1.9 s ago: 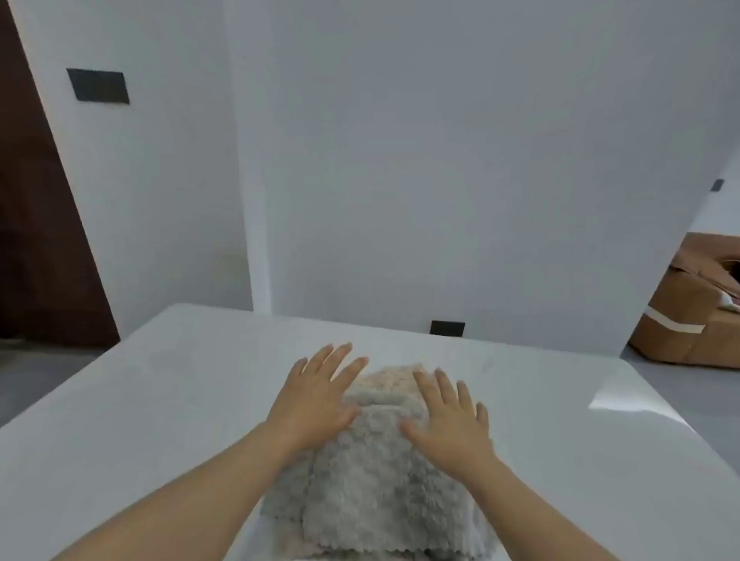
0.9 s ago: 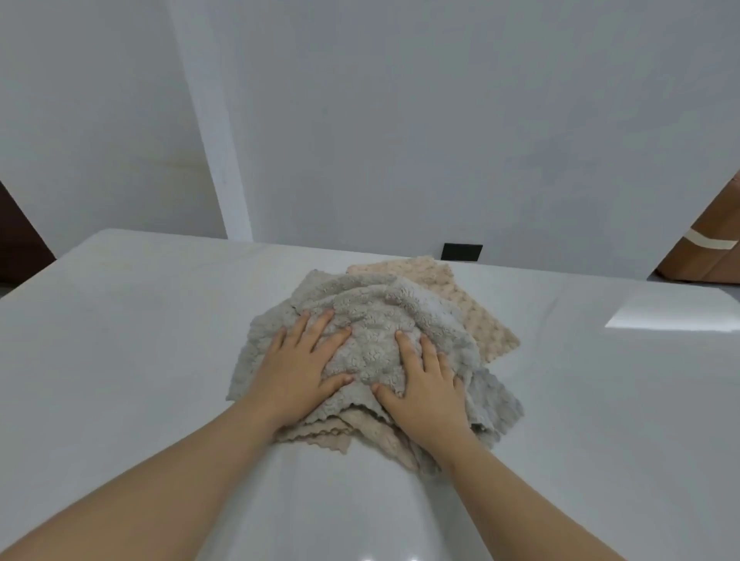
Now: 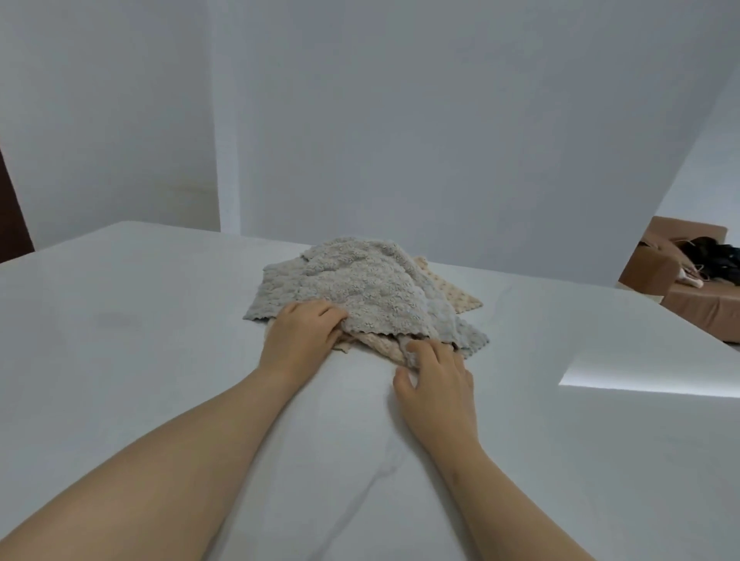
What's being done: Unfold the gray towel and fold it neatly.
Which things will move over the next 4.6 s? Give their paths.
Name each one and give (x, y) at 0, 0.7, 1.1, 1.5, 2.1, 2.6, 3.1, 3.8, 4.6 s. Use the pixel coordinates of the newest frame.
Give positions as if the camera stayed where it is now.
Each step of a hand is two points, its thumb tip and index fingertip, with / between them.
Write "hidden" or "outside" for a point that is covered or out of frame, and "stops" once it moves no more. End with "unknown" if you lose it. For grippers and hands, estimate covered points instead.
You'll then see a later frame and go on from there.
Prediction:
gray textured towel: (364, 289) (359, 292) (367, 285) (364, 280) (362, 317) (345, 402) (336, 515) (329, 475) (327, 449)
gray textured towel: (277, 287) (350, 295) stops
left hand: (336, 333)/(338, 327) (333, 346)/(339, 326) (351, 323)/(349, 324) (345, 307)/(347, 311) (309, 355)/(317, 356) (266, 493)/(270, 496) (270, 437)/(273, 433) (215, 366)/(199, 351) (203, 345)/(236, 342)
right hand: (405, 364)/(404, 333) (403, 369)/(398, 352) (386, 350)/(386, 335) (405, 328)/(397, 316) (426, 378)/(411, 360) (428, 531)/(424, 529) (397, 473)/(393, 453) (422, 370)/(422, 348) (420, 363)/(413, 340)

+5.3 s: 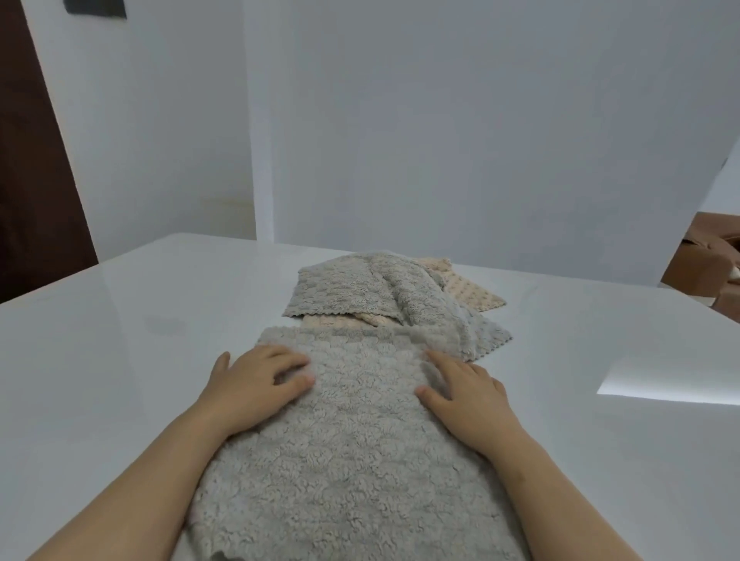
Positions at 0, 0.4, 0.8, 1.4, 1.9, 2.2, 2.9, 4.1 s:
gray textured towel: (361, 430) (362, 454) (353, 469) (356, 420) (363, 446) (365, 409) (362, 407) (366, 380)
left hand: (313, 369)/(314, 351) (303, 425)/(304, 425) outside/(295, 528) (233, 410)/(237, 409) (236, 384)/(241, 397) (263, 335)/(265, 347) (284, 341)/(280, 342) (262, 303)/(259, 294)
right hand: (416, 377)/(423, 340) (439, 429)/(439, 426) outside/(406, 505) (487, 445)/(489, 465) (488, 403)/(486, 424) (481, 352)/(477, 367) (453, 360)/(458, 354) (481, 339)/(474, 328)

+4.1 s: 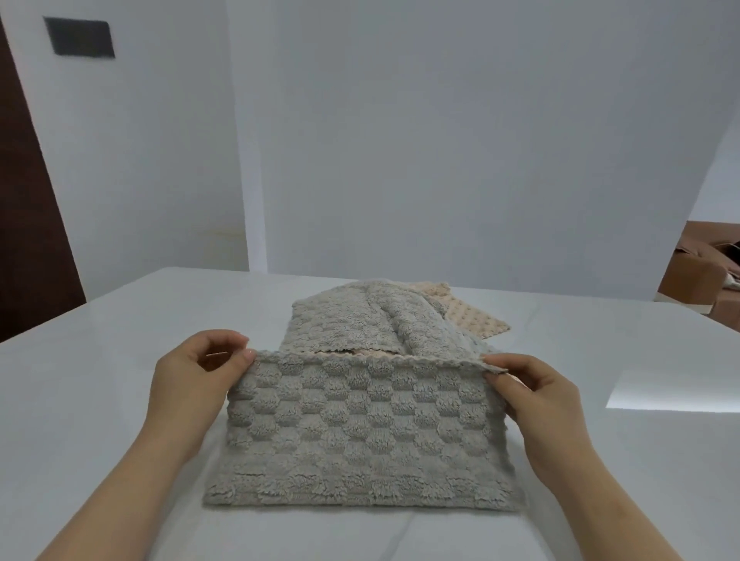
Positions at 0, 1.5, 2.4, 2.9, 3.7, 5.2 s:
gray textured towel: (368, 430) (379, 440) (350, 440) (296, 450) (291, 445) (233, 440)
left hand: (251, 348)/(247, 340) (399, 432)/(395, 388) (320, 416)/(316, 386) (243, 374)/(258, 369) (238, 399)/(237, 386) (177, 435)/(157, 421)
right hand: (491, 376)/(482, 365) (467, 401)/(478, 403) (388, 360)/(381, 352) (300, 356)/(288, 365) (327, 409)/(323, 390) (266, 424)/(289, 405)

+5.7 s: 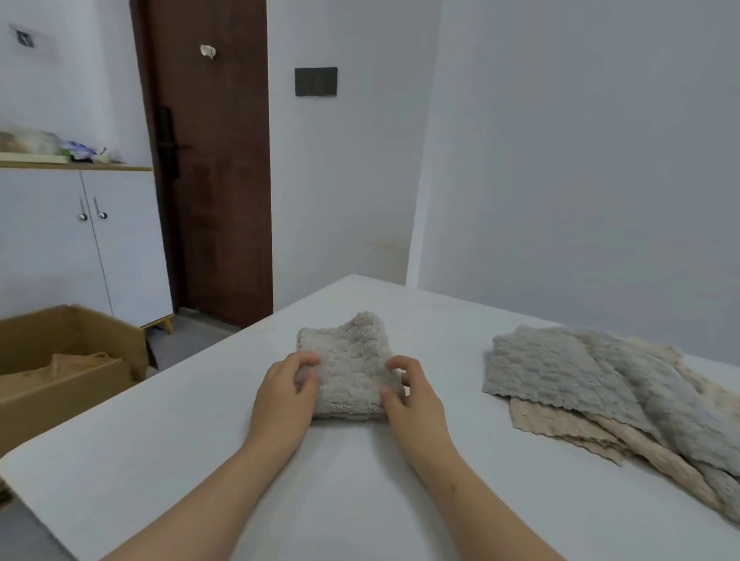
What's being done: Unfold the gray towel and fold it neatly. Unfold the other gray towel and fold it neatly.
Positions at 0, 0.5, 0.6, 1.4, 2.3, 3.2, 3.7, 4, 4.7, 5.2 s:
gray textured towel: (347, 370) (305, 322) stops
gray textured towel: (601, 382) (601, 382) (601, 382) (601, 382) (601, 382) (575, 370) (591, 391) (612, 440) (636, 554) outside
left hand: (313, 368)/(324, 357) (282, 324)/(283, 311) (274, 323)/(273, 318) (320, 377)/(320, 375) (594, 490)/(614, 480) (548, 382)/(561, 373) (564, 439)/(572, 440) (563, 513)/(586, 531) outside outside/(582, 497)
right hand: (387, 387)/(380, 364) (334, 328)/(323, 327) (326, 323)/(322, 321) (382, 393)/(376, 380) outside/(732, 522) (717, 436)/(691, 428) outside outside outside outside/(721, 554)

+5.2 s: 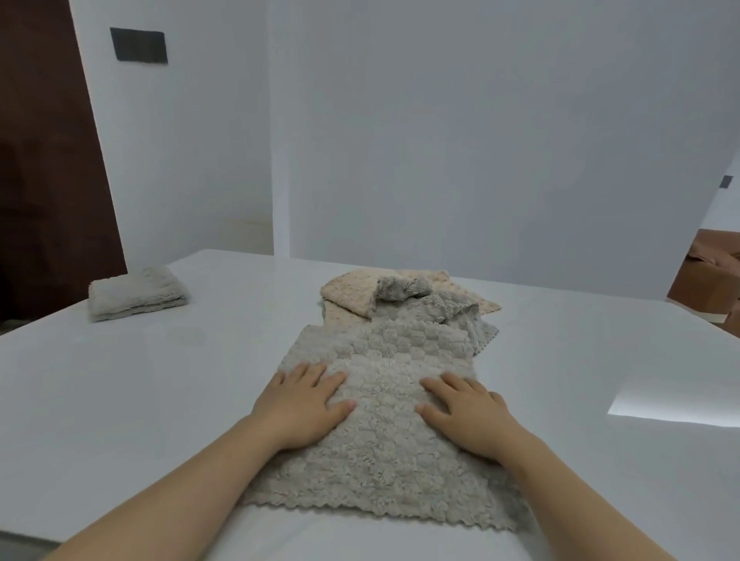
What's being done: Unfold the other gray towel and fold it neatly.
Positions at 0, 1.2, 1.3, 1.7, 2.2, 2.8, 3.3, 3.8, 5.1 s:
gray textured towel: (382, 419) (368, 451) (366, 452) (361, 468) (361, 463) (373, 430) (376, 426) (378, 426) (374, 397)
left hand: (354, 398)/(347, 365) (338, 373)/(326, 346) (338, 375)/(326, 346) (333, 382)/(322, 360) (298, 361)/(302, 347) (324, 343)/(315, 321) (326, 354)/(332, 339) (330, 408)/(334, 405) (276, 373)/(278, 376)
right hand: (414, 399)/(416, 373) (411, 375)/(422, 351) (411, 375)/(422, 351) (433, 372)/(433, 394) (439, 383)/(428, 361) (446, 353)/(444, 331) (460, 371)/(446, 357) (453, 437)/(446, 429) (470, 402)/(474, 387)

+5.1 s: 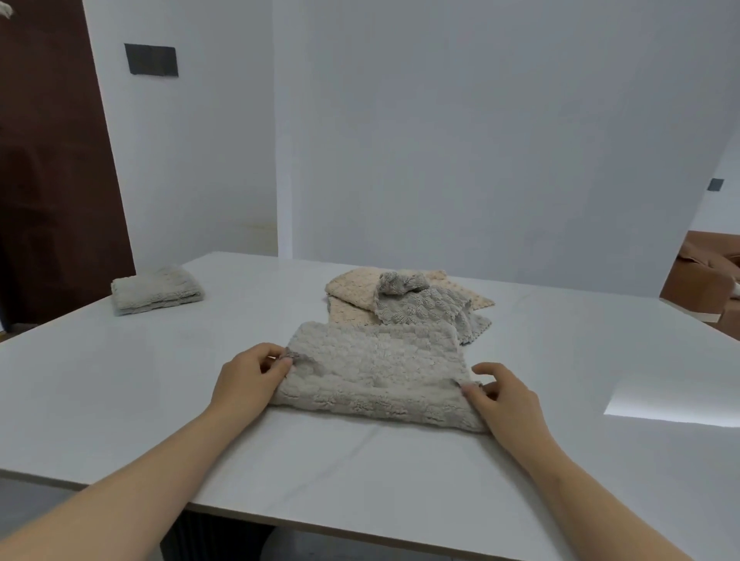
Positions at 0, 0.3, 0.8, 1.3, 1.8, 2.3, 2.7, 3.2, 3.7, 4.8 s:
gray textured towel: (377, 377) (375, 376) (376, 371) (378, 401) (378, 398) (377, 388) (378, 394) (378, 396) (375, 391) (388, 315)
left hand: (289, 356)/(291, 358) (281, 334)/(283, 341) (293, 345)/(296, 349) (284, 367)/(288, 374) (287, 337)/(288, 345) (294, 332)/(294, 337) (294, 338)/(297, 339) (307, 340)/(302, 339) (301, 336)/(303, 334) (275, 269)/(277, 257)
right hand: (462, 380)/(465, 367) (457, 382)/(454, 370) (453, 364)/(449, 368) (463, 382)/(462, 394) (466, 364)/(465, 375) (455, 348)/(456, 358) (455, 352)/(453, 359) (447, 356)/(445, 345) (444, 359)/(444, 354) (490, 278)/(500, 280)

